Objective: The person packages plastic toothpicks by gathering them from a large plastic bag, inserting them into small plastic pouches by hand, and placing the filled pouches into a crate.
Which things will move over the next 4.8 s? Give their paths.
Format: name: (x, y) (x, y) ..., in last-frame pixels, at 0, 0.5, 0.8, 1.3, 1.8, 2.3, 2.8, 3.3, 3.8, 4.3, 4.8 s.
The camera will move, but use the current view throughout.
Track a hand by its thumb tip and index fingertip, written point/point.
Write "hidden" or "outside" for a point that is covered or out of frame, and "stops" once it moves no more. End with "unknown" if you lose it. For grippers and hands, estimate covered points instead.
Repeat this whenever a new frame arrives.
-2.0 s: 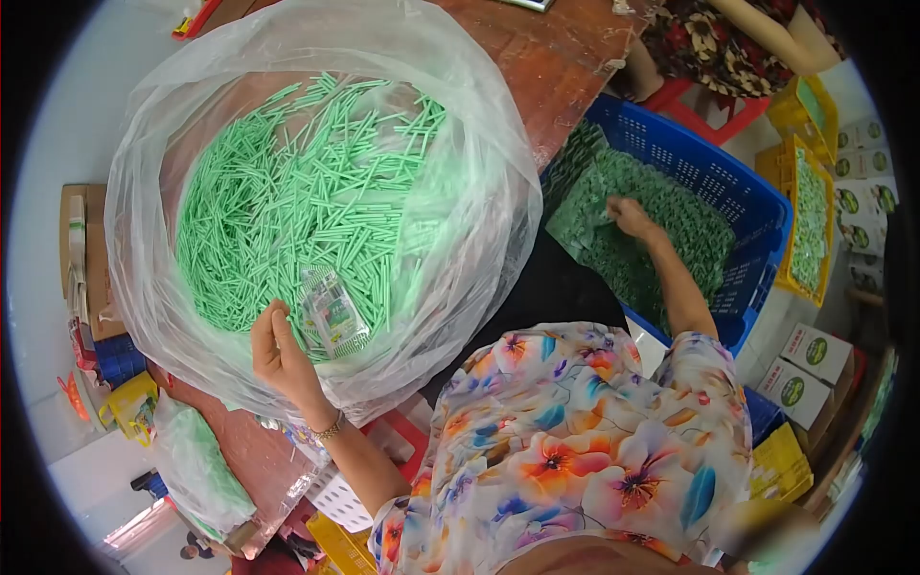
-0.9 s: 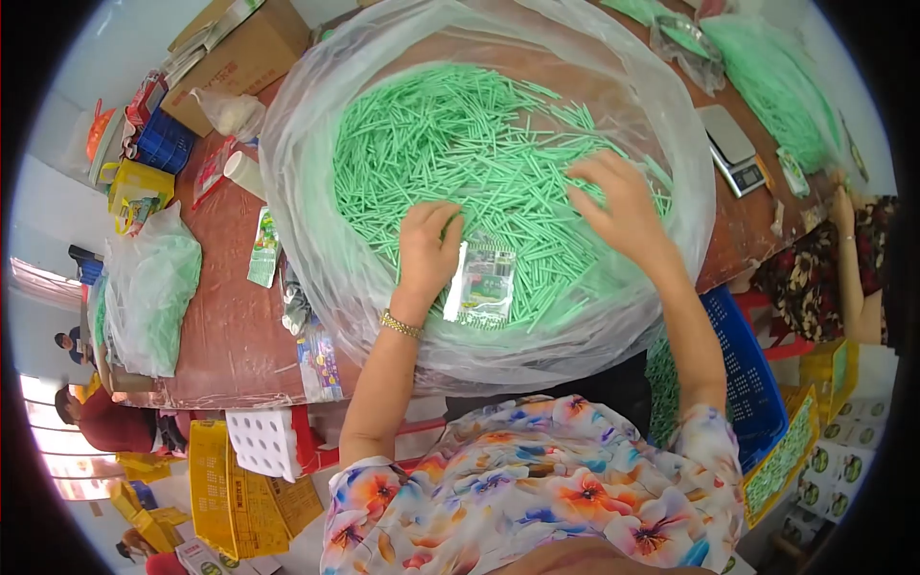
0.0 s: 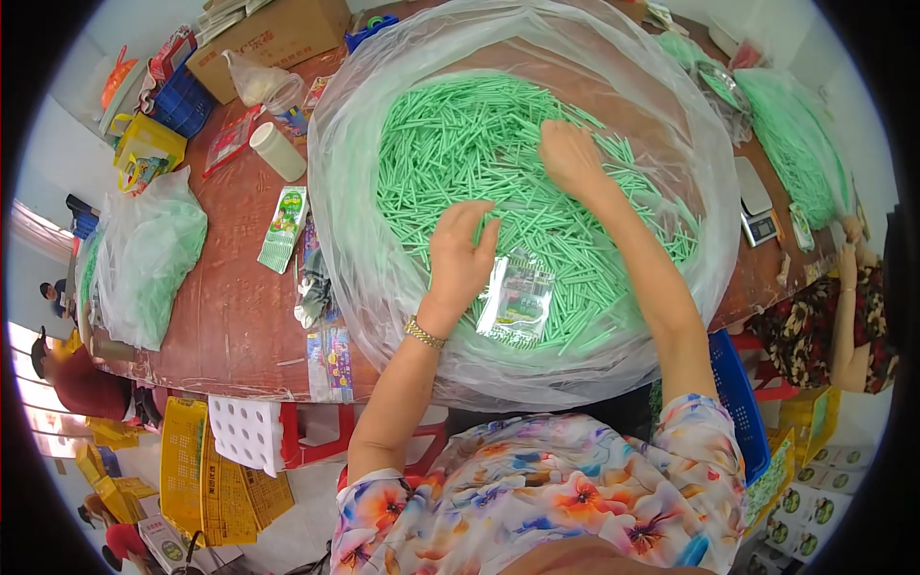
small clear printed pouch: (519, 300) (519, 300) (519, 300) (519, 300) (519, 300) (519, 300) (519, 300) (519, 296) (526, 283) (528, 284) (535, 283)
bunch of green plastic toothpicks: hidden hidden (543, 190) (573, 176) (546, 198) (571, 180) (564, 189) (548, 270) (577, 260) (620, 211) (583, 228)
left hand: (496, 224)/(493, 207) (561, 205)/(520, 157) (539, 199)/(494, 152) (537, 189)/(521, 169) (499, 184)/(545, 184) (547, 216)/(533, 192) (537, 203)/(547, 183) (509, 326)/(497, 292) (530, 289)/(506, 257) (508, 275)/(510, 269) (515, 282)/(516, 271)
right hand: (547, 145)/(552, 140) (522, 199)/(535, 184) (530, 194)/(554, 189) (555, 162)/(544, 184) (517, 193)/(523, 195) (570, 148)/(559, 194) (536, 173)/(520, 189) (532, 277)/(551, 256) (547, 271)/(561, 259) (601, 187)/(571, 209) (563, 207)/(524, 223)

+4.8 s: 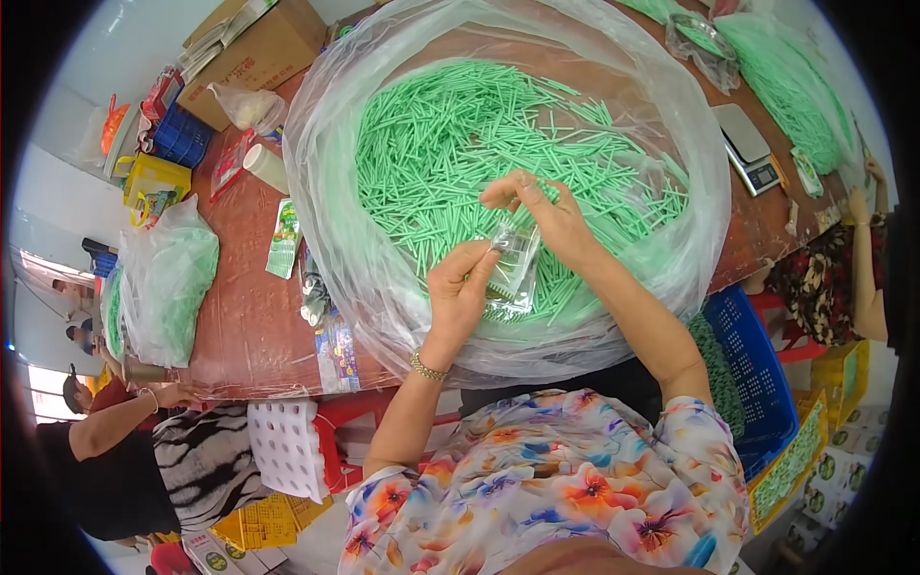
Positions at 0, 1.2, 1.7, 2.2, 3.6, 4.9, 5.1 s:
small clear printed pouch: (512, 256) (736, 289) hidden hidden hidden hidden hidden
bunch of green plastic toothpicks: hidden hidden hidden hidden hidden (528, 170) (557, 163)
left hand: (494, 257)/(494, 247) (453, 200)/(443, 175) (431, 197)/(420, 179) (444, 200)/(438, 181) (480, 207)/(476, 191) (540, 165)/(539, 161) (531, 168)/(529, 163)
right hand: (517, 176)/(487, 199) (745, 276)/(743, 269) (693, 328)/(696, 326) (732, 304)/(736, 307) (522, 152)/(522, 144) (506, 183)/(518, 179) (526, 160)/(525, 177)

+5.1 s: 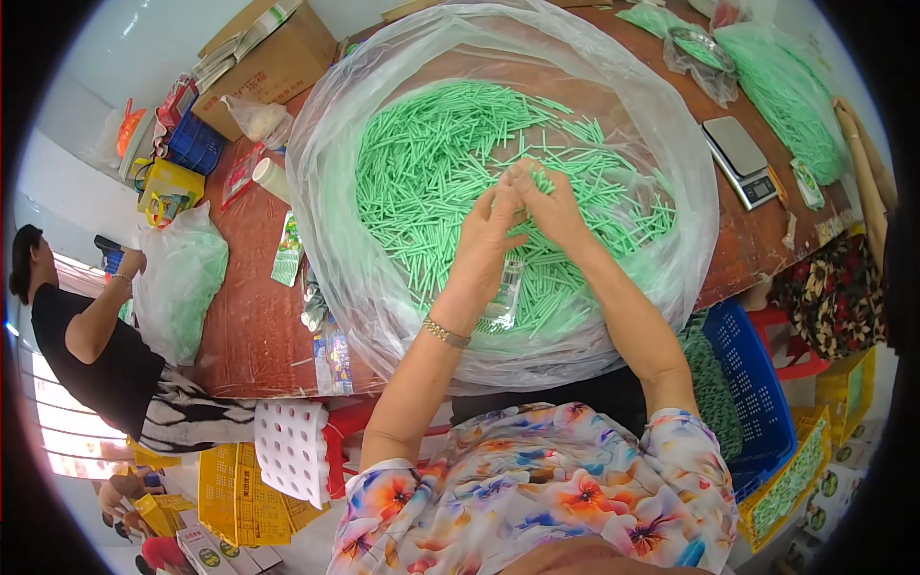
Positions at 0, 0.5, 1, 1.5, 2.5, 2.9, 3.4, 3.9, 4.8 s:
small clear printed pouch: (502, 295) (502, 295) (502, 295) (484, 285) (481, 254) (488, 265) (493, 262) (494, 261) (733, 339)
bunch of green plastic toothpicks: (539, 181) (528, 195) (525, 223) (527, 260) (537, 238) (541, 185) (520, 202) (518, 205) hidden
left hand: (510, 186)/(515, 181) (503, 193)/(490, 168) (436, 206)/(419, 188) (479, 294)/(453, 254) (465, 252)/(469, 255) (470, 263)/(472, 252) (477, 264)/(478, 255) (478, 261)/(480, 254) (452, 215)/(454, 205)
right hand: (508, 178)/(510, 195) (501, 188)/(502, 211) (506, 230)/(512, 226) (515, 262)/(518, 250) (509, 242)/(512, 239) (510, 169)/(484, 195) (490, 187)/(469, 198) (482, 194)/(463, 209) (742, 336)/(736, 337)

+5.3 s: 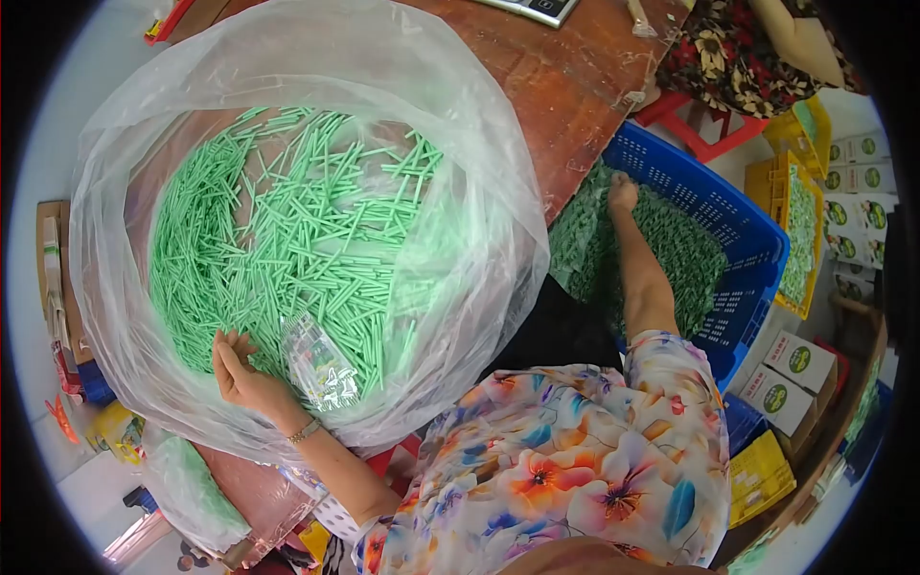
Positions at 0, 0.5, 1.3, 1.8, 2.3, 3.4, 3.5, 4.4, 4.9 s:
bunch of green plastic toothpicks: hidden hidden hidden hidden hidden (241, 253) (239, 264) (245, 255) (296, 328)
left hand: (223, 345)/(220, 331) (235, 341)/(232, 328) (257, 321)/(253, 317) (258, 320)/(256, 319) (256, 321)/(254, 319) (219, 294)/(198, 277) (220, 284)/(232, 246) (231, 312)/(217, 287) (278, 385)/(257, 375)
right hand: (611, 175)/(617, 170) (585, 163)/(573, 165) (220, 194)/(222, 185) (184, 195)/(180, 189) (185, 188)/(186, 183) (230, 270)/(246, 249) (227, 283)/(244, 263) (219, 286)/(242, 276) (284, 356)/(287, 341)

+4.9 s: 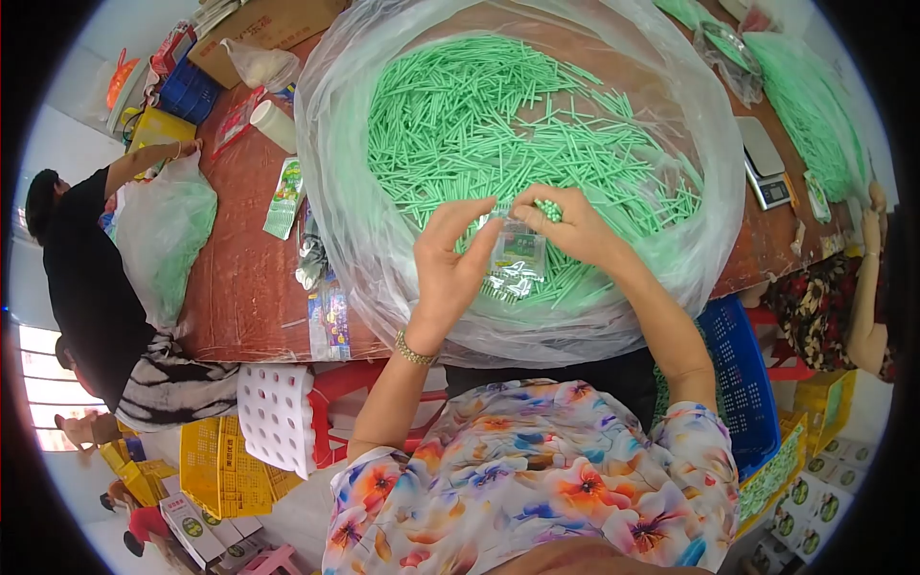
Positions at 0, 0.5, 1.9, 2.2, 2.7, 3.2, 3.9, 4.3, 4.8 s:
small clear printed pouch: (515, 253) (518, 243) (515, 238) (516, 238) (511, 231) (523, 236) (526, 235) (533, 219) (592, 223)
bunch of green plastic toothpicks: (548, 210) (554, 216) (598, 168) (562, 203) (600, 175) (602, 170) (560, 192) (550, 194) hidden
left hand: (495, 227)/(491, 203) (509, 213)/(506, 202) (504, 230)/(503, 220) (502, 229)/(502, 224) (503, 234)/(500, 230) (513, 236)/(513, 226) (514, 235)/(512, 226) (527, 223)/(520, 204) (519, 233)/(514, 197)
right hand: (517, 216)/(516, 212) (525, 227)/(514, 206) (572, 139)/(536, 168) (537, 204)/(539, 213) (576, 163)/(561, 189) (574, 148)/(533, 164) (526, 184)/(502, 194) (555, 218)/(557, 200) (639, 232)/(635, 217)

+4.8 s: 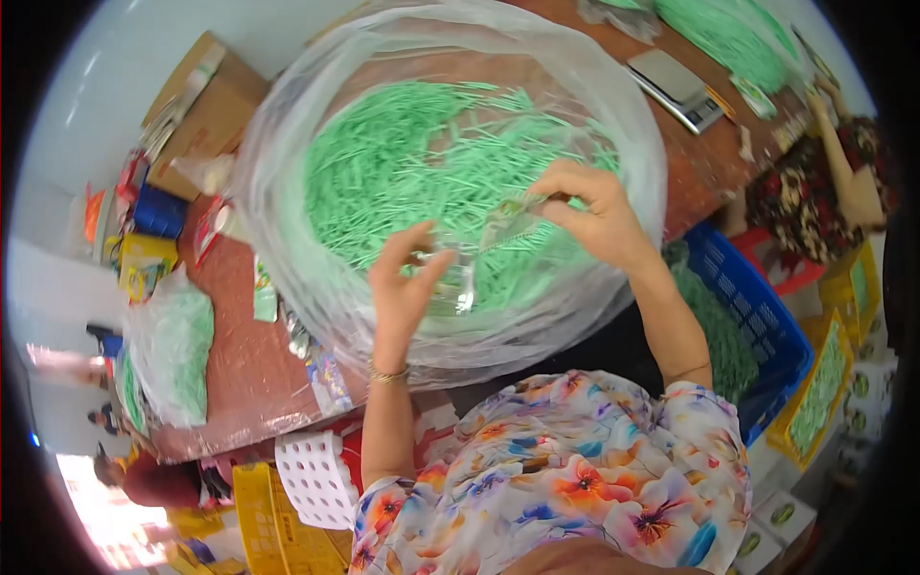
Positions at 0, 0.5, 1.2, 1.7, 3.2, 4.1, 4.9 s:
small clear printed pouch: (509, 220) (681, 306) hidden hidden hidden hidden hidden
bunch of green plastic toothpicks: hidden hidden hidden hidden hidden (459, 168) (471, 230)
left hand: (444, 253)/(429, 225) (396, 301)/(391, 289) (388, 306)/(386, 296) (382, 261)/(381, 257) (457, 193)/(402, 157) (440, 160)/(461, 150) (463, 290)/(425, 260)
right hand: (539, 212)/(530, 200) (689, 304)/(689, 300) (675, 267)/(678, 268) (743, 215)/(738, 213) (436, 191)/(443, 182) (432, 174)/(441, 170) (465, 248)/(472, 227)

